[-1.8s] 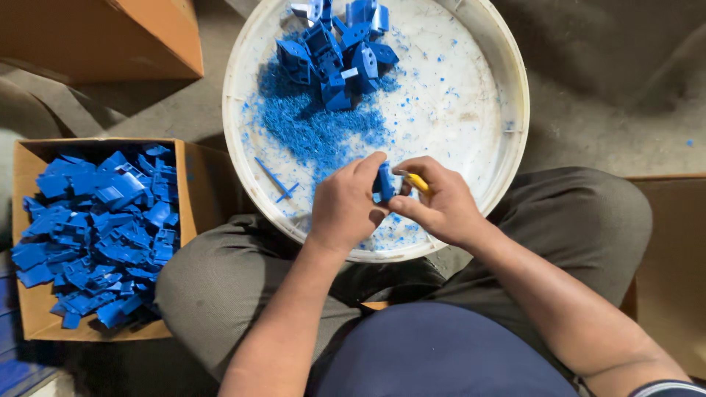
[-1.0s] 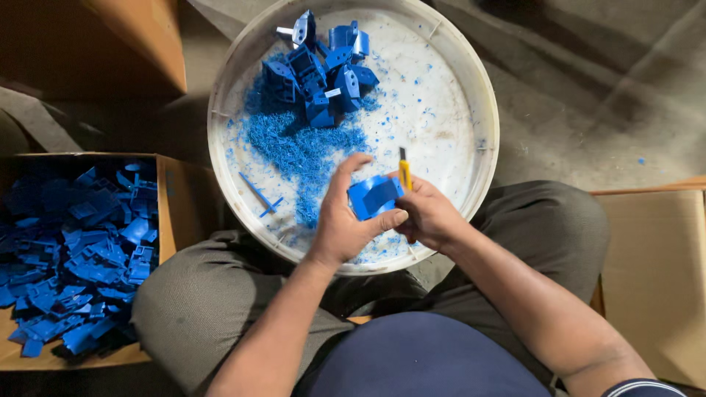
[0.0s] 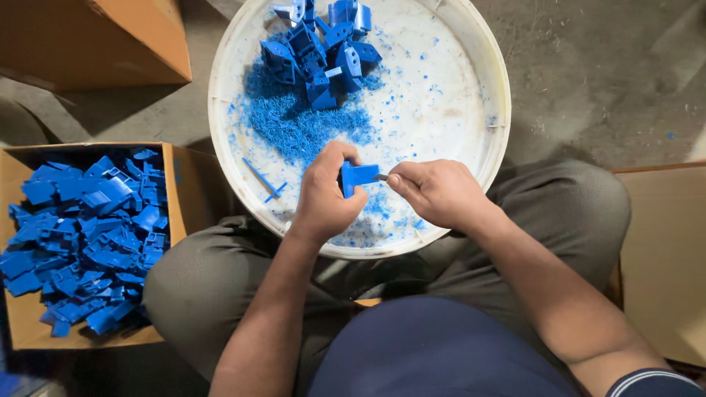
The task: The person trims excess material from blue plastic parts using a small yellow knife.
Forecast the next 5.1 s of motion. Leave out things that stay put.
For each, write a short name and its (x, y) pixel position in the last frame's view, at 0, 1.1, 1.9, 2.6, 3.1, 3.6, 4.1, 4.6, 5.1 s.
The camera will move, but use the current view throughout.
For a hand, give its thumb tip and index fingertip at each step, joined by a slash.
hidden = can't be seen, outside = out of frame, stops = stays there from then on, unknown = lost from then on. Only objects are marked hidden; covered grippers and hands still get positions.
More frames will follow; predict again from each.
small yellow utility knife: (385, 178) (400, 173) (393, 168) (373, 175) (370, 173) (420, 138) (414, 148) (436, 22) outside
blue plastic part: (357, 176) (355, 199) (352, 194) (346, 189) (337, 178) (98, 155) hidden hidden hidden
blue plastic part: (350, 15) (350, 15) (350, 15) (350, 15) (350, 15) (350, 15) (350, 15) (350, 15) outside
left hand: (355, 185)/(353, 162) (350, 201)/(360, 169) (348, 171)/(353, 174) (333, 158)/(336, 173) (322, 148)/(323, 160) (95, 131)/(89, 140) (20, 173)/(29, 173) (373, 204)/(367, 175) (380, 182)/(367, 149)
right hand: (390, 181)/(392, 182) (381, 190)/(376, 177) (376, 185)/(373, 176) (375, 176)/(381, 175) (379, 175)/(382, 172) (414, 154)/(422, 142) (412, 165)/(413, 146) (420, 33)/(430, 39) outside

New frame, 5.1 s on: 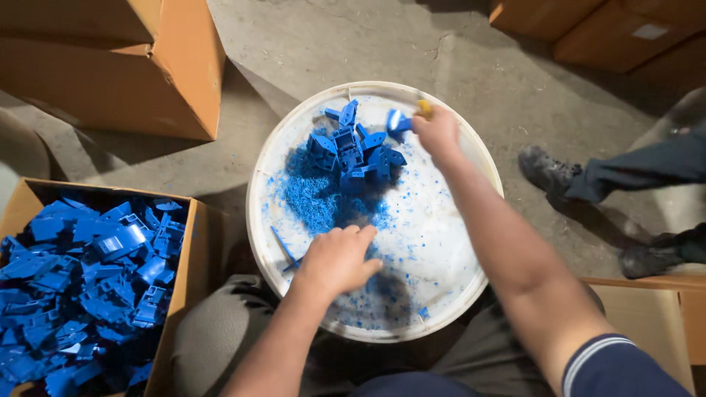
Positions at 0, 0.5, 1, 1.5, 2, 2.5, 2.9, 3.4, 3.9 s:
small yellow utility knife: (425, 108) (416, 270) (387, 270) (390, 276) (394, 275) (383, 278) (386, 286) stops
blue plastic part: (399, 124) (380, 263) (369, 285) (365, 286) (376, 285) (361, 292) (361, 296) (369, 297) (368, 297)
left hand: (379, 265)/(371, 235) (358, 240)/(373, 241) (363, 268)/(367, 258) (370, 276)/(366, 268) (370, 268)/(371, 268) (349, 249)/(356, 258) (363, 256)/(361, 251) (368, 260)/(364, 252) (369, 259)/(366, 252)
right hand: (415, 118)/(416, 118) (399, 272)/(400, 264) (391, 275)/(380, 263) (376, 284)/(379, 271) (382, 282)/(383, 273) (384, 285)/(373, 274) (374, 312)/(374, 281) (363, 322)/(381, 289) (360, 323)/(382, 291)

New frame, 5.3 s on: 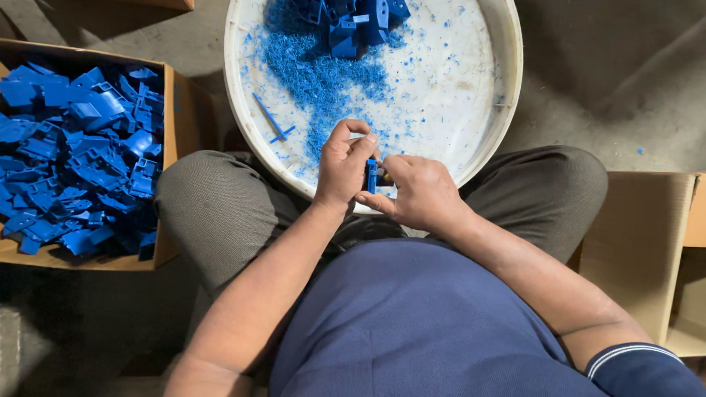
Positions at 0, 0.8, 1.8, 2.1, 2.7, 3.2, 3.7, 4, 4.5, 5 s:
small yellow utility knife: (387, 176) (389, 184) (402, 166) (400, 164) (393, 166) (395, 164) (397, 174) (399, 163) (396, 168) (391, 175)
blue plastic part: (373, 176) (372, 174) (373, 172) (373, 172) (376, 166) (379, 167) (381, 163) (371, 144) (376, 143) (374, 156)
left hand: (373, 139)/(370, 134) (371, 135)/(368, 133) (360, 138)/(367, 155) (362, 138)/(366, 153) (367, 131)/(372, 155) (371, 133)/(374, 159) (373, 135)/(369, 151) (364, 134)/(366, 139) (373, 152)/(371, 151) (371, 140)/(365, 142)
right hand: (360, 202)/(389, 178) (363, 198)/(397, 189) (372, 192)/(397, 167) (368, 195)/(398, 164) (365, 195)/(396, 169) (369, 194)/(398, 167) (376, 181)/(403, 184) (375, 176)/(394, 170) (373, 172)/(400, 175) (373, 179)/(397, 180)

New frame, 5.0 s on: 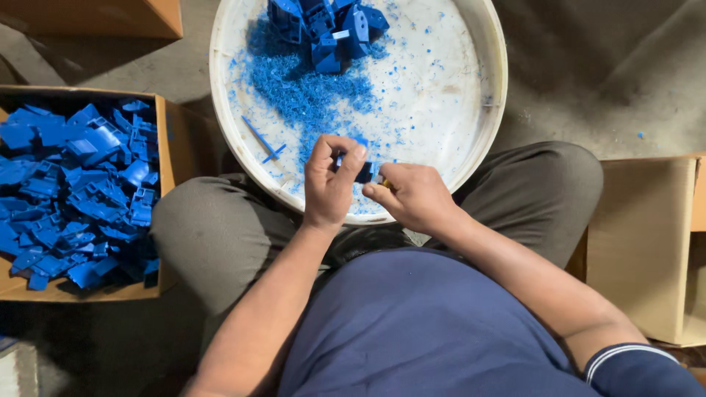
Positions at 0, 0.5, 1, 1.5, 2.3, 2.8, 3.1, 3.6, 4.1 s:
small yellow utility knife: (384, 183) (369, 183) (379, 187) (376, 179) (383, 173) (381, 173) (380, 177) (375, 186) (385, 158)
left hand: (360, 151)/(354, 153) (354, 137)/(347, 161) (358, 139)/(346, 164) (360, 141)/(348, 165) (361, 145)/(353, 162) (362, 143)/(356, 160) (364, 145)/(359, 160) (358, 140)/(354, 157) (365, 115)/(359, 136)
right hand: (365, 189)/(390, 188) (374, 188)/(370, 182) (374, 190)/(373, 181) (378, 175)/(370, 176) (360, 206)/(379, 172) (358, 206)/(381, 173) (356, 213)/(382, 178) (353, 206)/(379, 189) (362, 200)/(391, 166)

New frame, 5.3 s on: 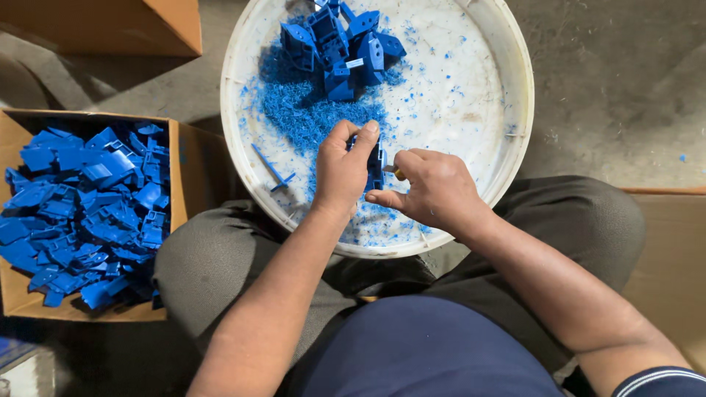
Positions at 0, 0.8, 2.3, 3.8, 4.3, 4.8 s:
small yellow utility knife: (397, 172) (398, 186) hidden (401, 165) (396, 186) (415, 155)
blue plastic part: (374, 163) (375, 164) (377, 155) (375, 158) (374, 162) (382, 146)
left hand: (374, 126)/(370, 149) (370, 123)/(368, 146) (357, 129)/(361, 142) (370, 121)/(367, 139) (374, 128)/(370, 142) (366, 125)/(369, 124)
right hand: (368, 201)/(403, 178) (373, 201)/(408, 190) (401, 167)/(401, 174) (373, 191)/(395, 164) (373, 197)/(405, 196) (384, 175)/(406, 160)

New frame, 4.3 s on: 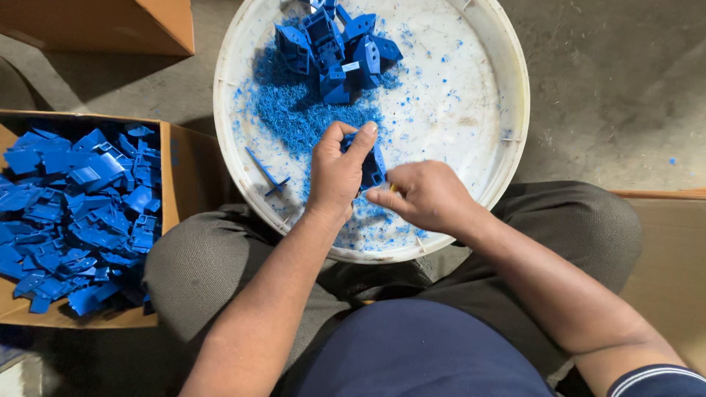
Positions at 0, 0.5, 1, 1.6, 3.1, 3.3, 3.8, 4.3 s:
small yellow utility knife: (393, 187) (411, 156) (396, 171) (399, 169) (401, 165) (398, 170) (400, 184) (415, 160)
blue plastic part: (371, 163) (378, 147) (377, 162) (375, 154) (378, 176) (378, 175) stops
left hand: (371, 129)/(366, 143) (362, 126)/(365, 125) (361, 117)/(361, 144) (359, 120)/(354, 119) (379, 141)/(372, 148) (377, 141)/(371, 147) (374, 135)/(368, 144) (360, 136)/(369, 149)
right hand: (369, 198)/(402, 197) (381, 177)/(403, 161) (371, 191)/(402, 177) (376, 186)/(402, 186) (375, 210)/(406, 174) (374, 207)/(406, 178) (374, 196)/(411, 190) (392, 177)/(402, 159)

